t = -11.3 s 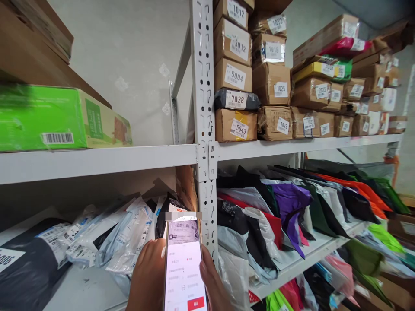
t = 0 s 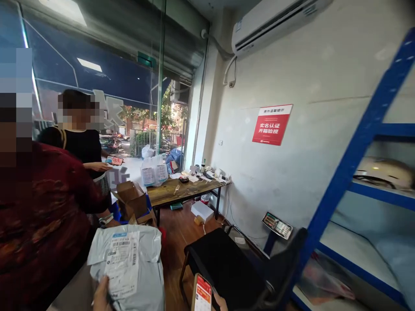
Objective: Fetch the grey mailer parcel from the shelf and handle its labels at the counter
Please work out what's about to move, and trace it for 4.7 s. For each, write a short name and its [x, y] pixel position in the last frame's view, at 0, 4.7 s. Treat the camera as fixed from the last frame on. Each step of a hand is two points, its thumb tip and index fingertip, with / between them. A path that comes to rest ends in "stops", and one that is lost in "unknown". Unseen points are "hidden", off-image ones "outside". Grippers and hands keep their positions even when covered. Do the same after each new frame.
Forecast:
grey mailer parcel: [126, 268] [193, 214]
left hand: [113, 273]/[117, 261] [192, 216]/[188, 214]

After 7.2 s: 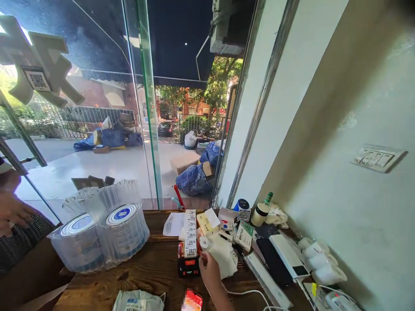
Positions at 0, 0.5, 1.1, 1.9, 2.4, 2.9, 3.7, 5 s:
strip of numbered labels: [191, 233] [189, 233] [194, 227] [188, 225] [187, 228] [189, 227] [192, 224] [189, 228]
single numbered label sticker: hidden hidden hidden hidden [188, 239] [189, 237] [193, 234] [197, 266]
right hand: [197, 256]/[197, 254] [187, 235]/[189, 229] [195, 234]/[196, 223] [188, 248]/[185, 248] [191, 246]/[186, 247] [192, 244]/[188, 246] [197, 235]/[196, 230] [199, 263]/[196, 265]

